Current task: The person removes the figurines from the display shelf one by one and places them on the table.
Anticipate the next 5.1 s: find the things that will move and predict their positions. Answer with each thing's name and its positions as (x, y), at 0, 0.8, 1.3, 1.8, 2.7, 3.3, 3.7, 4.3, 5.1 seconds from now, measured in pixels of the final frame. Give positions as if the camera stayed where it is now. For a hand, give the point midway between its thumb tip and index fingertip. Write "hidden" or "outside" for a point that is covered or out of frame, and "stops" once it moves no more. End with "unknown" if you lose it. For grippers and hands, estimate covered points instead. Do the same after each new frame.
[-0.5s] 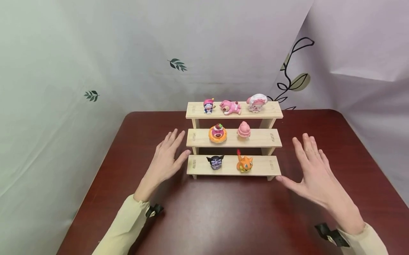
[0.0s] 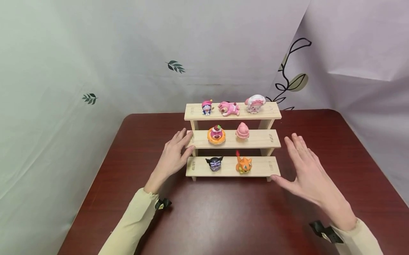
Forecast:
white and pink hooded figurine: (255, 103) (255, 103) (255, 103) (255, 103) (255, 104) (255, 104) (255, 104) (256, 106) (254, 122)
right hand: (278, 159) (270, 144) (272, 125) (269, 108) (258, 101) (254, 102) (253, 102) (255, 104) (253, 120)

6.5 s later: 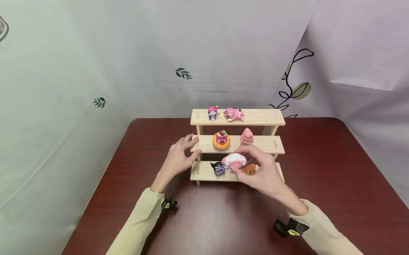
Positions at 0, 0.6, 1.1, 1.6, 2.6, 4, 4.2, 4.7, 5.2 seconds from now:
white and pink hooded figurine: (234, 162) (222, 181) (213, 190) (207, 202) (199, 207) stops
right hand: (232, 164) (218, 182) (209, 193) (203, 204) (194, 209) (193, 212) (196, 209) (205, 204) (222, 185)

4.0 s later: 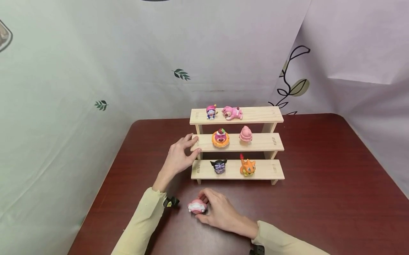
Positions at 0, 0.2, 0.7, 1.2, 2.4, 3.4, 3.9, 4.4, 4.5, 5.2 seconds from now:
right hand: (194, 210) (197, 207) (205, 202) (222, 183) (247, 145) (255, 121) (252, 116) (246, 113) (244, 113) (237, 113)

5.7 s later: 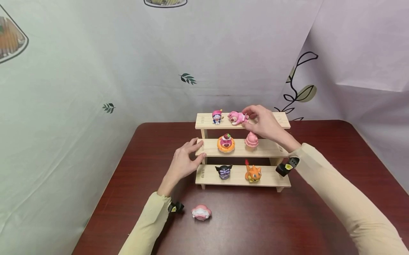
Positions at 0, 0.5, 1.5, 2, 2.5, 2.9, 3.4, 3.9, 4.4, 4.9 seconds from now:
pink lying bear figurine: (238, 118) (238, 118) (239, 117) (241, 116) (244, 118) (244, 126) (243, 140) (243, 157) (241, 168) (241, 175)
right hand: (242, 119) (241, 119) (240, 118) (243, 118) (246, 120) (248, 127) (247, 143) (246, 158) (245, 171) (244, 178)

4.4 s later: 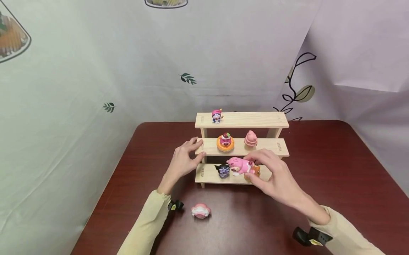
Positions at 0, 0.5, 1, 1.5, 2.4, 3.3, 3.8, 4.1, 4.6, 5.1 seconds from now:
pink lying bear figurine: (240, 166) (241, 173) (240, 178) (237, 187) (230, 199) (226, 208) (223, 210) stops
right hand: (244, 169) (243, 175) (241, 181) (238, 190) (230, 203) (226, 211) (223, 213) (222, 214) stops

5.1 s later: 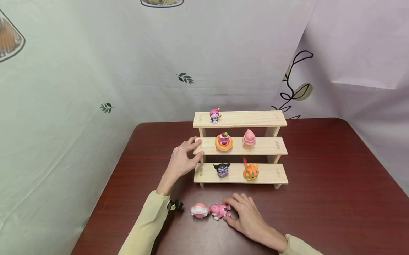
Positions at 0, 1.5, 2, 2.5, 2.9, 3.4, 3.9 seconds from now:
right hand: (221, 215) (227, 205) (231, 197) (237, 176) (243, 156) (242, 145) (239, 133)

